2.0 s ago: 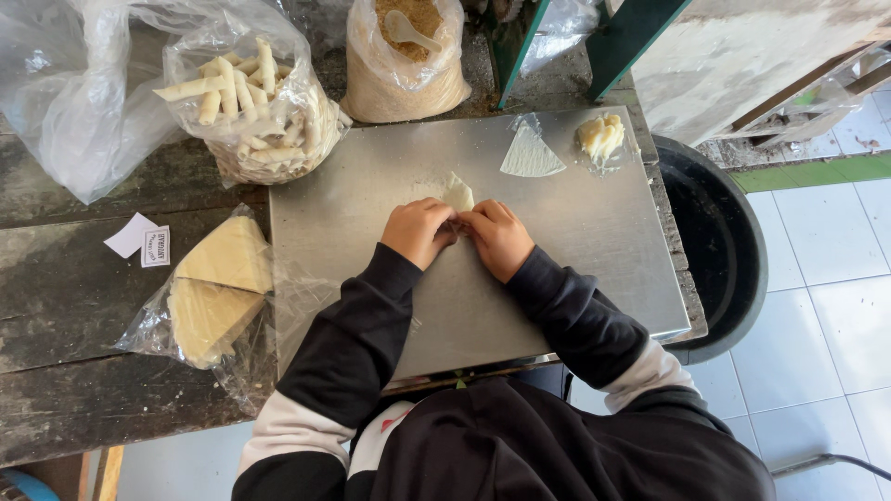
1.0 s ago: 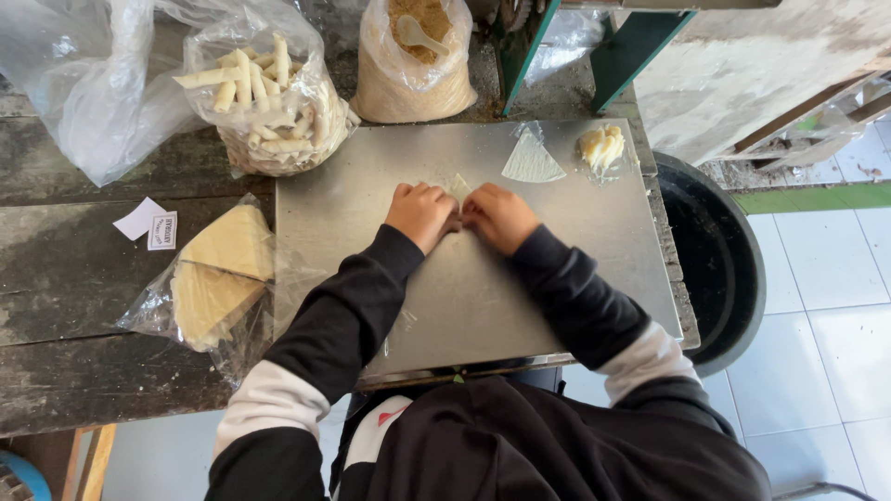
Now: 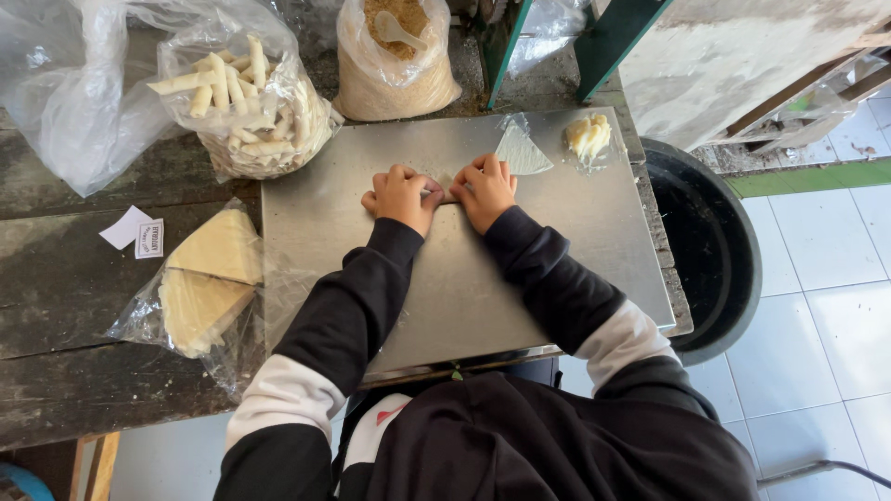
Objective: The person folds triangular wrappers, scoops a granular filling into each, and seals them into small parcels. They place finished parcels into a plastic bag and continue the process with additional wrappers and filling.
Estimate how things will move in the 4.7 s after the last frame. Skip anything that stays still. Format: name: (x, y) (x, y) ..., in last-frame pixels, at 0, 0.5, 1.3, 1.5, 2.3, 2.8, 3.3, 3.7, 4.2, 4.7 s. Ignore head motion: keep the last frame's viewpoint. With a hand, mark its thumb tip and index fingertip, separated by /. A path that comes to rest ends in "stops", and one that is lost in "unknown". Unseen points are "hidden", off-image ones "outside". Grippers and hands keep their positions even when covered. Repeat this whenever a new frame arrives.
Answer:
triangular pastry wrapper: (448, 199) (448, 195) (433, 148) (356, 74) hidden hidden hidden hidden hidden hidden
triangular pastry wrapper: (522, 152) (522, 152) (503, 147) (504, 148) (507, 134) (508, 136) (527, 117) (499, 152) (461, 199) (457, 197)
left hand: (441, 198)/(437, 196) (441, 203)/(434, 197) (431, 151)/(421, 151) (350, 89)/(334, 99) (168, 53)/(172, 64) (127, 13)/(133, 26) (371, 134)/(364, 123) (418, 191)/(419, 193) (434, 200)/(424, 197) (437, 204)/(426, 202)
right hand: (452, 190)/(457, 185) (454, 197)/(463, 191) (496, 165)/(505, 149) (486, 168)/(493, 160) (491, 163)/(497, 157) (491, 163)/(495, 158) (537, 89)/(544, 88) (453, 165)/(453, 163) (480, 176)/(486, 166) (409, 45)/(424, 26)

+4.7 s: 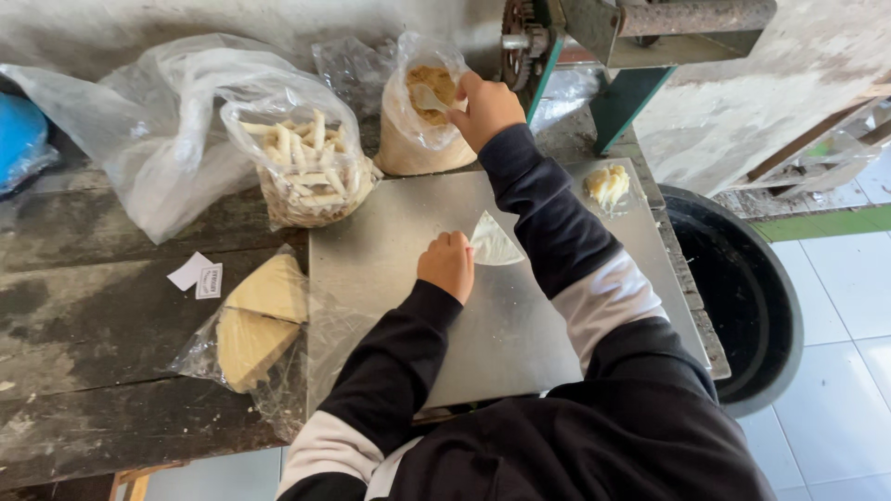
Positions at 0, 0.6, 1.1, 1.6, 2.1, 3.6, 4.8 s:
white plastic spoon: (434, 102) (425, 68) (446, 87) (450, 93) (494, 98) (531, 252) (434, 103)
left hand: (473, 249)/(462, 248) (481, 252)/(466, 240) (475, 250)/(470, 240) (472, 247)/(468, 239) (470, 250)/(463, 240) (468, 244)/(463, 234) (484, 253)/(480, 252)
right hand: (449, 114)/(462, 98) (411, 48)/(419, 49) (443, 78)/(443, 75) (467, 79)/(460, 81) (541, 96)/(527, 92) (548, 255)/(545, 253) (516, 254)/(524, 250)

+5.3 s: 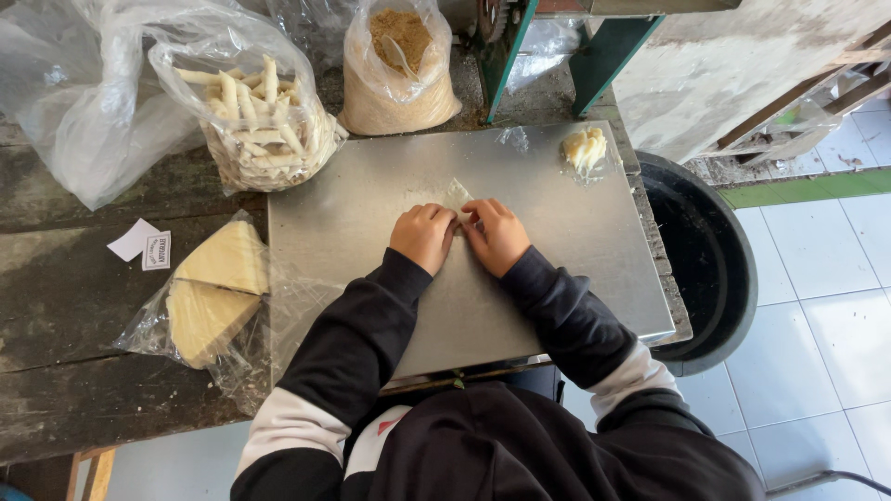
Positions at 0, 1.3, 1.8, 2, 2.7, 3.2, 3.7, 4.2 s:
triangular pastry wrapper: (459, 206) (457, 205) (459, 201) (457, 206) (461, 204) (459, 196) (456, 193) (256, 42)
left hand: (453, 222)/(452, 219) (451, 211)/(441, 200) (454, 205)/(447, 205) (453, 205)/(445, 202) (454, 210)/(450, 204) (447, 192)/(437, 181) (462, 201)/(448, 188) (267, 51)/(229, 50)
right hand: (469, 225)/(467, 208) (460, 210)/(470, 201) (462, 204)/(470, 204) (462, 202)/(473, 200) (472, 206)/(473, 198) (469, 185)/(478, 180) (483, 146)/(492, 148) (435, 138)/(443, 138)

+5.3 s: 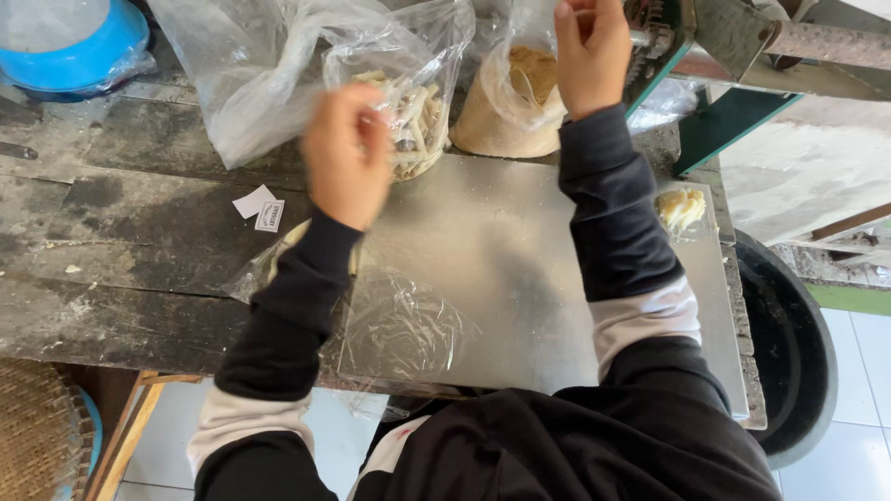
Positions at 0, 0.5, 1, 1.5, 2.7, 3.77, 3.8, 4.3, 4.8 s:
white plastic spoon: (525, 86) (525, 86) (534, 47) (576, 76) (566, 207) stops
left hand: (378, 119)/(374, 105) (493, 95)/(477, 98) (468, 88)/(477, 108) (485, 105)/(485, 109) (494, 91)/(498, 92) (483, 61)/(487, 63) (483, 59)/(488, 63) (456, 58)/(468, 60) (466, 76)/(475, 98)
right hand: (559, 7)/(568, 10) (512, 106)/(540, 97) (551, 64)/(554, 54) (613, 117)/(616, 105) (591, 83)/(592, 79) (562, 34)/(572, 27) (556, 38)/(569, 32) (568, 66)/(561, 71) (581, 76)/(552, 68)

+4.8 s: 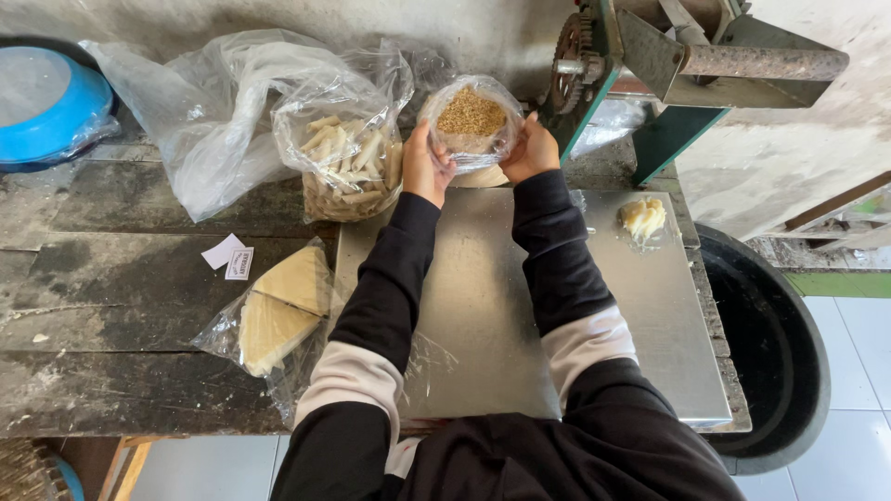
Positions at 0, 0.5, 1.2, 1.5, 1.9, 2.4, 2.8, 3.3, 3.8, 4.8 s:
left hand: (422, 119)/(433, 139) (429, 59)/(430, 80) (452, 67)/(434, 67) (440, 54)/(440, 73) (435, 54)/(441, 71) (411, 52)/(401, 46) (451, 102)/(467, 91) (455, 123)/(453, 127) (433, 158)/(440, 141) (414, 81)/(418, 82)
right hand: (531, 112)/(503, 106) (513, 68)/(510, 80) (489, 64)/(499, 52) (484, 57)/(496, 57) (482, 62)/(476, 66) (514, 64)/(515, 63) (488, 122)/(482, 105) (496, 150)/(498, 150) (516, 163)/(515, 154) (524, 104)/(516, 101)

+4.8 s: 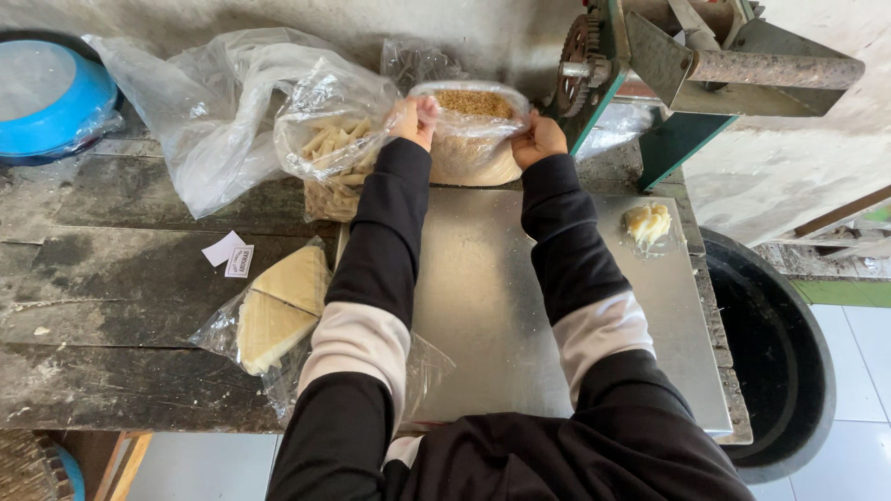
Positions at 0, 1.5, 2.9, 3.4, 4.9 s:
plastic bag of granular filling: (472, 134) (466, 156) stops
left hand: (423, 75)/(426, 76) (428, 156)/(421, 155) (337, 432)/(330, 434) (292, 426)/(301, 413) (281, 402)/(281, 364)
right hand: (533, 100)/(525, 97) (514, 156)/(513, 158) (382, 459)/(360, 463) (364, 364)/(339, 357) (305, 306)/(308, 302)

